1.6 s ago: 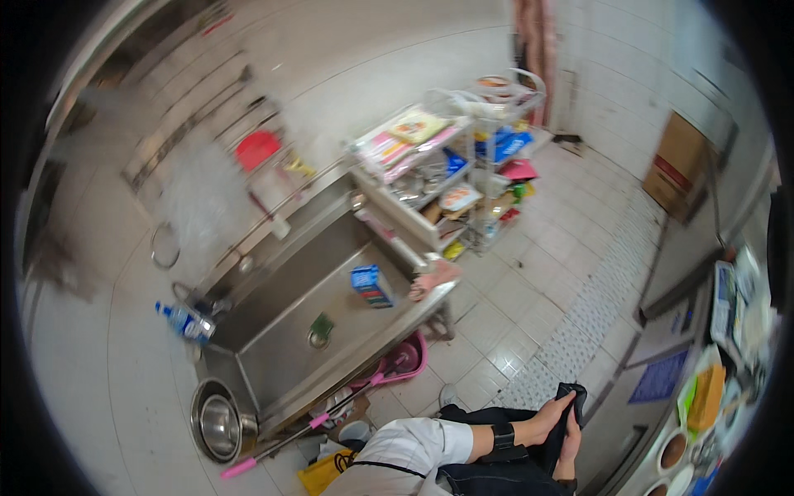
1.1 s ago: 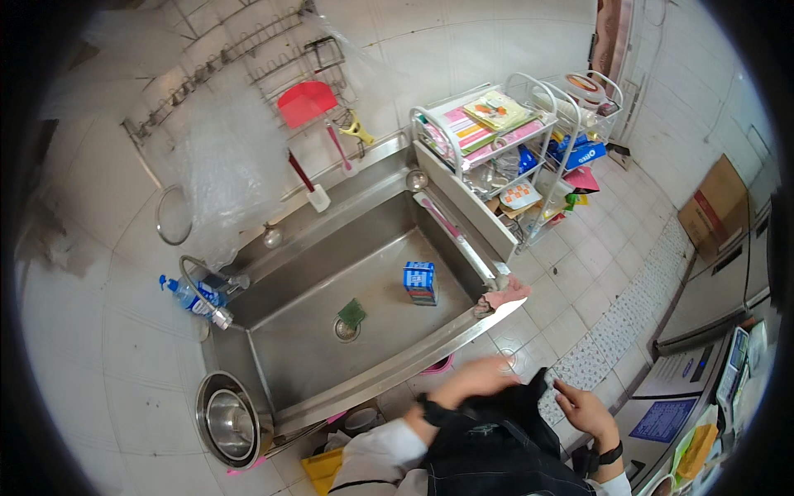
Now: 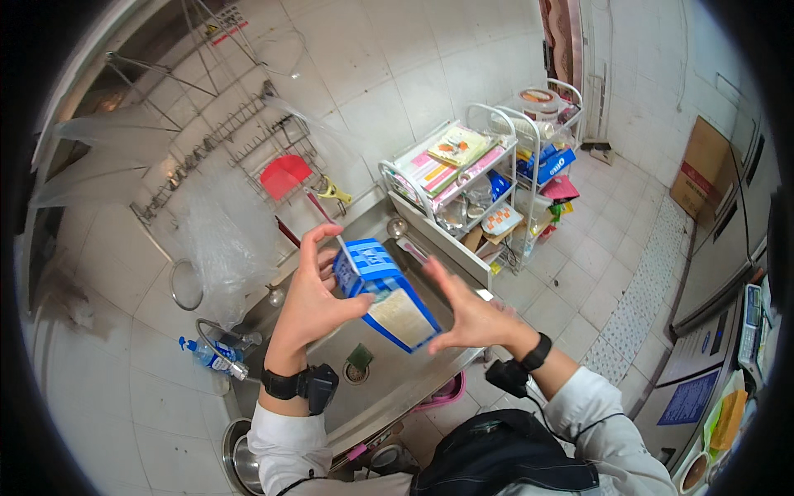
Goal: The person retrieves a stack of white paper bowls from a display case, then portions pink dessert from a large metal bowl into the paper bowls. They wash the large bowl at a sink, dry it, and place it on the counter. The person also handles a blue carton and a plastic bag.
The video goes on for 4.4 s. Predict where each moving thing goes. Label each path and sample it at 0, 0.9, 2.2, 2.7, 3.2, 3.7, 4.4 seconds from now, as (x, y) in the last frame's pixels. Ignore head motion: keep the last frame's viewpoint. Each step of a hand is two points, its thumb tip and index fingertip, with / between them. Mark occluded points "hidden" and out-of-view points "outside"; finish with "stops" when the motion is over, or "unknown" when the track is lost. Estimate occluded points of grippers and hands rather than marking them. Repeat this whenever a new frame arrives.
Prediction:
blue carton: (386, 295) (616, 427) outside outside outside outside outside
left hand: (371, 299)/(342, 233) (606, 463)/(618, 447) outside outside outside outside outside
right hand: (434, 358)/(437, 266) outside unknown

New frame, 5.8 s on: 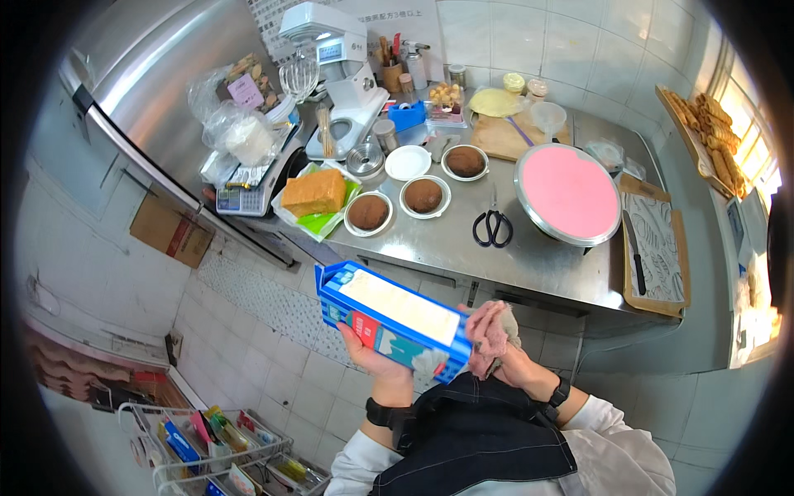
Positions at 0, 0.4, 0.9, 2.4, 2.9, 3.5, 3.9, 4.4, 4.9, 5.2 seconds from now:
blue carton: (395, 322) (424, 291) (570, 285) (594, 269) stops
gray-pink cleaning rag: (493, 335) (497, 337) (632, 305) (460, 257) (455, 255) (406, 336) (518, 225) stops
left hand: (338, 325)/(363, 292) (381, 303)/(405, 269) (561, 306)/(556, 259) (390, 351)/(390, 343) (359, 346)/(374, 342) (362, 289)/(389, 283) (356, 353)/(361, 366) (351, 325)/(357, 339) (350, 322)/(358, 337) (287, 265)/(293, 270)
right hand: (471, 319)/(457, 314) (489, 344)/(488, 342) (629, 296)/(632, 289) (475, 263)/(469, 251) (455, 264)/(449, 251) (421, 332)/(406, 325) (493, 306)/(497, 289) (479, 305)/(481, 306) (426, 262)/(431, 257) (378, 221)/(380, 214)

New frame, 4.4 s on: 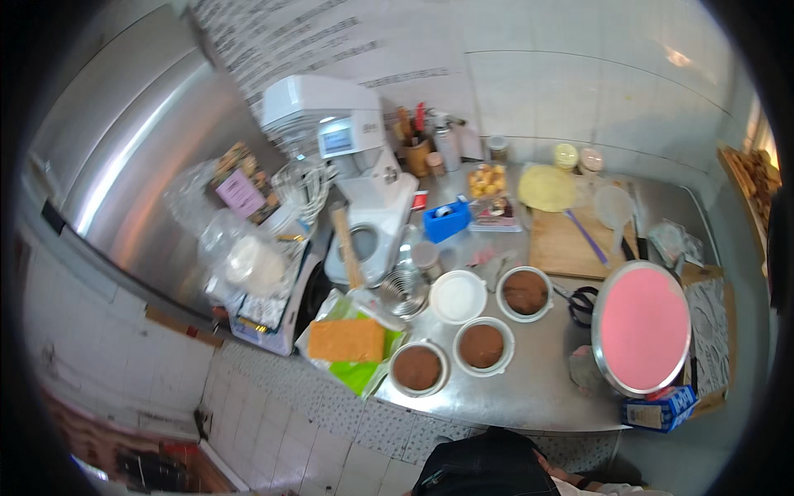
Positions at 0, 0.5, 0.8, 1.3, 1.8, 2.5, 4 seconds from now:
large clear plastic bag: (190, 198) (190, 198) (190, 198) (190, 198) (203, 206) (176, 212) (220, 234)
left hand: (404, 460)/(409, 464) (399, 448)/(407, 454) (326, 407)/(332, 404) (180, 267)/(176, 254) (225, 246)/(218, 235) (182, 218)/(179, 216) (212, 251)/(199, 240)
right hand: (538, 440)/(538, 430) (489, 430)/(492, 412) (444, 438)/(442, 414) (214, 283)/(210, 274) (227, 240)/(221, 227) (173, 231)/(175, 231) (238, 236)/(233, 233)

